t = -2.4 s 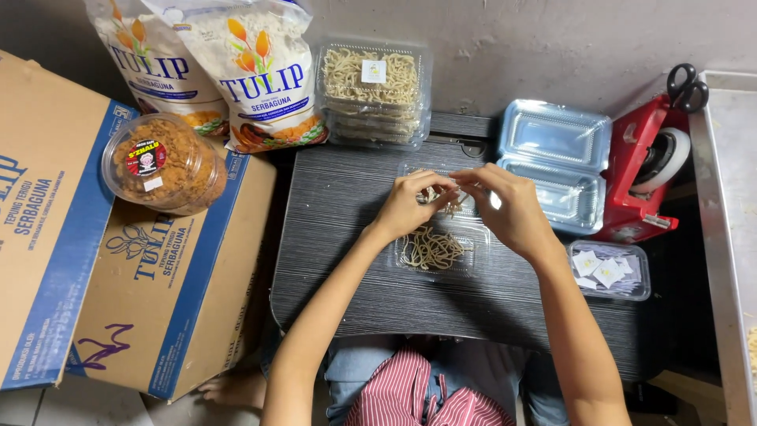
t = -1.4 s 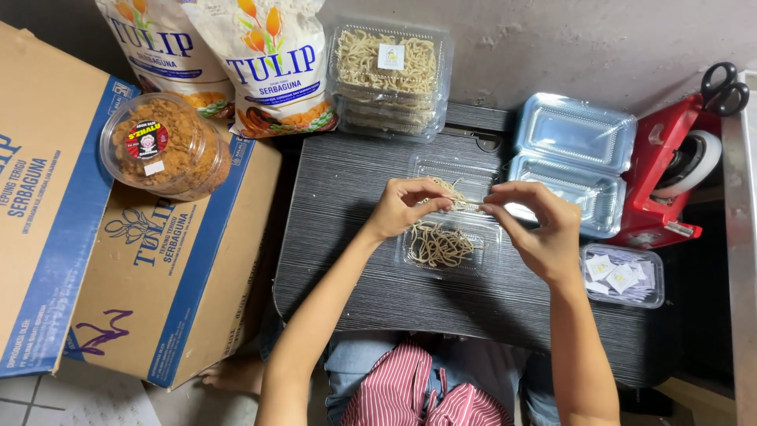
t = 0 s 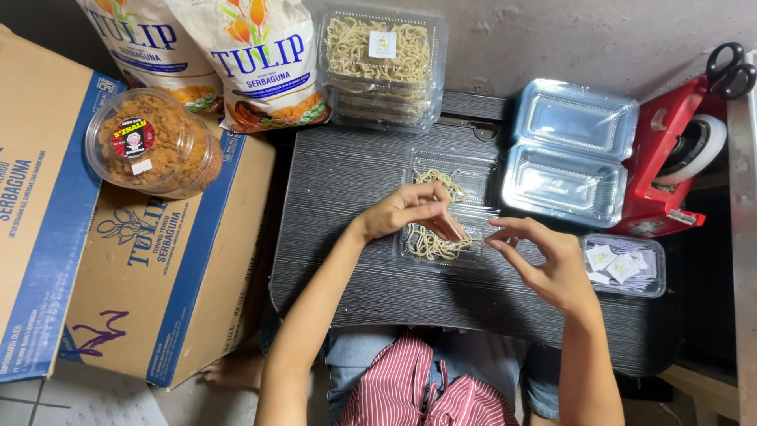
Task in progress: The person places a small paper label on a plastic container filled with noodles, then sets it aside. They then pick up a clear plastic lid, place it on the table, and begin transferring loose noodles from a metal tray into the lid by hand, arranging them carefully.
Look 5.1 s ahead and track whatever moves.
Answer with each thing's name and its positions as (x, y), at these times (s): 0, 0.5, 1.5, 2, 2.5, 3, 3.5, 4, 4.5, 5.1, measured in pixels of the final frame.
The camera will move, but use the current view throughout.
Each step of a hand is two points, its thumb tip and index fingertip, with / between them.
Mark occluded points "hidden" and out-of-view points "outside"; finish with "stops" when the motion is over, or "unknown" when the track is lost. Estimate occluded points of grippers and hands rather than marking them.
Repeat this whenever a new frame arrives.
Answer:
tangled bunch of loose noodles: (438, 186) (439, 186) (449, 190) (447, 187) (451, 188) (447, 187) (446, 188) (449, 191) (455, 180) (458, 176)
left hand: (443, 206)/(446, 214) (444, 219)/(431, 229) (470, 177)/(473, 173) (457, 203)/(479, 170) (451, 203)/(455, 194) (467, 173)/(468, 168) (474, 173)/(474, 172) (450, 194)/(447, 188) (484, 160)/(491, 152) (482, 133)/(499, 124)
right hand: (492, 245)/(488, 222) (453, 189)/(449, 171) (492, 167)/(495, 138) (535, 148)/(561, 131) (501, 241)/(487, 232) (486, 210)/(485, 190) (476, 197)/(477, 184) (470, 242)/(477, 213) (467, 180)/(476, 165) (459, 175)/(466, 162)

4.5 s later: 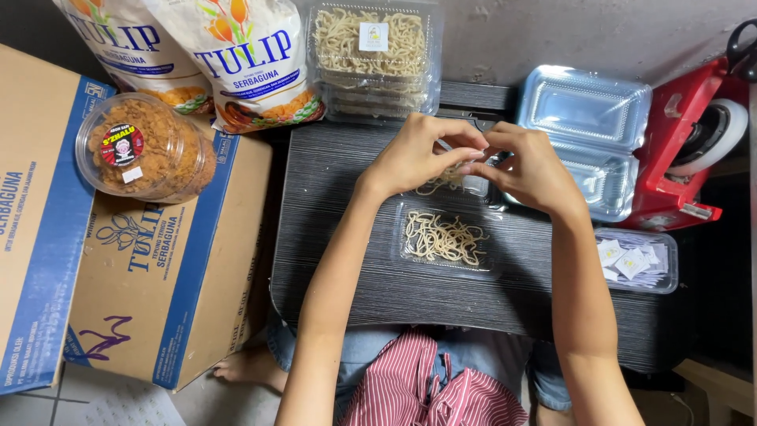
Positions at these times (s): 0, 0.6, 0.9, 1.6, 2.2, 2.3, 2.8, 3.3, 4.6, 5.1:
left hand: (481, 153)/(488, 144) (476, 126)/(495, 116) (483, 122)/(495, 111) (470, 114)/(474, 103) (472, 112)/(479, 100) (481, 116)/(488, 101) (492, 191)/(501, 145) (427, 127)/(438, 141) (473, 148)/(442, 159) (467, 177)/(456, 156)
right hand: (464, 174)/(473, 157) (455, 170)/(462, 156) (460, 169)/(464, 156) (442, 181)/(450, 179) (501, 138)/(496, 143) (511, 138)/(504, 139) (595, 118)/(578, 122) (653, 113)/(626, 121) (529, 143)/(527, 148) (503, 180)/(501, 175)

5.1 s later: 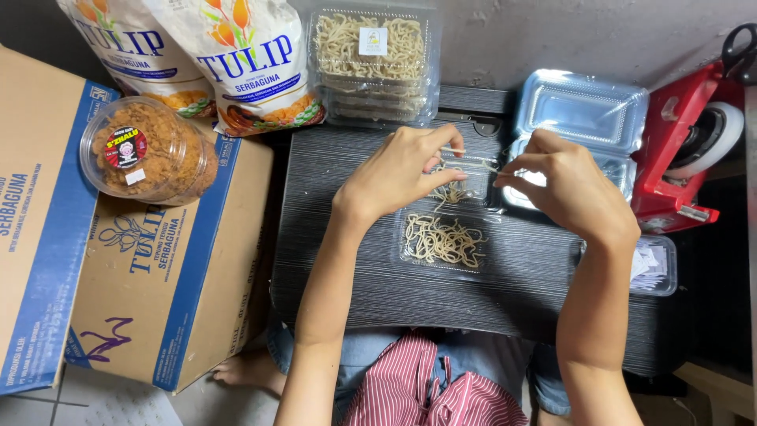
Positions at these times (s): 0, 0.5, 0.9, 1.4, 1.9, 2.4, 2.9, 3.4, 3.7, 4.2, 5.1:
tangled bunch of loose noodles: (446, 189) (446, 189) (446, 189) (434, 185) (440, 196) (445, 199) (455, 204) (436, 182) stops
left hand: (466, 180)/(455, 159) (452, 219)/(444, 202) (449, 265)/(445, 260) (455, 264)/(449, 254) (415, 202)/(412, 201) (436, 200)/(435, 184) (457, 203)/(451, 199) (423, 251)/(418, 245) (438, 258)/(456, 216) (474, 234)/(469, 233) (436, 222)/(419, 246)
right hand: (502, 184)/(500, 178) (499, 249)/(497, 247) (475, 268)/(476, 258) (441, 189)/(429, 162) (446, 195)/(443, 182) (455, 192)/(446, 177) (475, 196)/(474, 185) (494, 237)/(482, 235) (507, 246)/(495, 246) (497, 232)/(486, 224) (466, 259)/(466, 259)

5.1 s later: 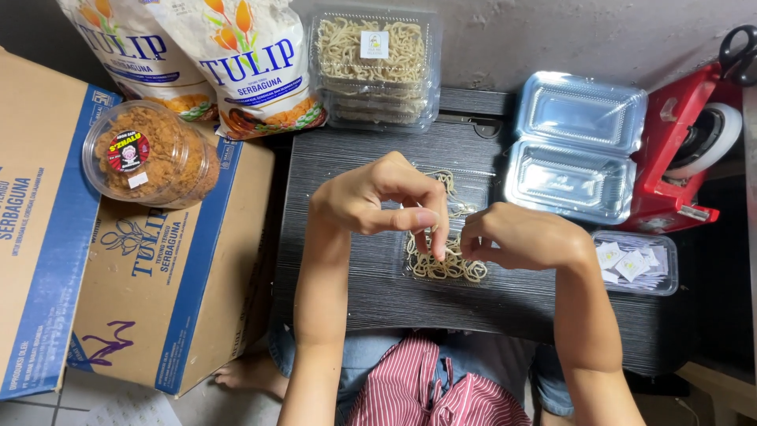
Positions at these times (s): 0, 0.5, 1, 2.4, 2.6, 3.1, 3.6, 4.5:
tangled bunch of loose noodles: (444, 183) (444, 183) (441, 180) (475, 206) (470, 207) (468, 217) (451, 216) (458, 190)
left hand: (441, 221)/(424, 245) (462, 253)/(456, 275) (460, 265)/(435, 248) (472, 218)/(463, 225) (456, 213)/(458, 223) (475, 217)/(468, 216) (461, 209)/(457, 200) (455, 193)/(462, 180)
right hand: (469, 259)/(469, 259) (476, 253)/(480, 241) (462, 206)/(465, 206) (488, 205)/(483, 208) (496, 202)/(490, 206) (493, 203)/(487, 204) (478, 253)/(471, 249) (470, 200)/(471, 177)

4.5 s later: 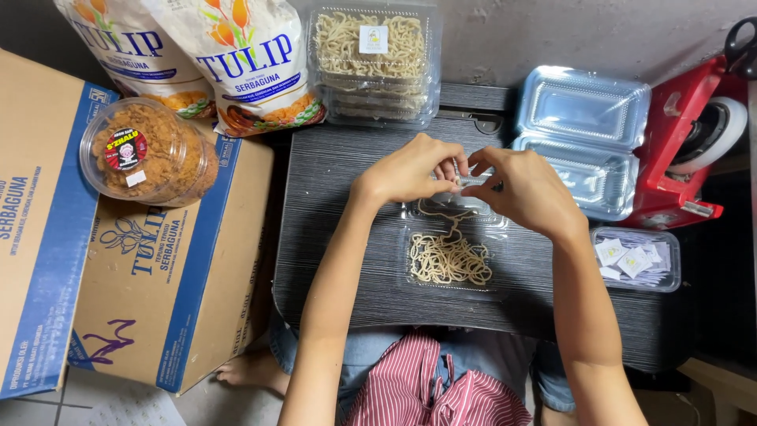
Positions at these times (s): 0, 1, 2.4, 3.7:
clear plastic clamshell container: (453, 231) (453, 231) (453, 231) (445, 200)
tangled bunch of loose noodles: (458, 187) (455, 190) (454, 240) (451, 228)
left hand: (455, 190)/(462, 177) (449, 196)/(461, 168) (434, 247)/(442, 245) (431, 191)/(435, 180)
right hand: (470, 197)/(472, 174) (462, 201)/(467, 192) (462, 239)/(477, 229) (478, 219)/(480, 218)

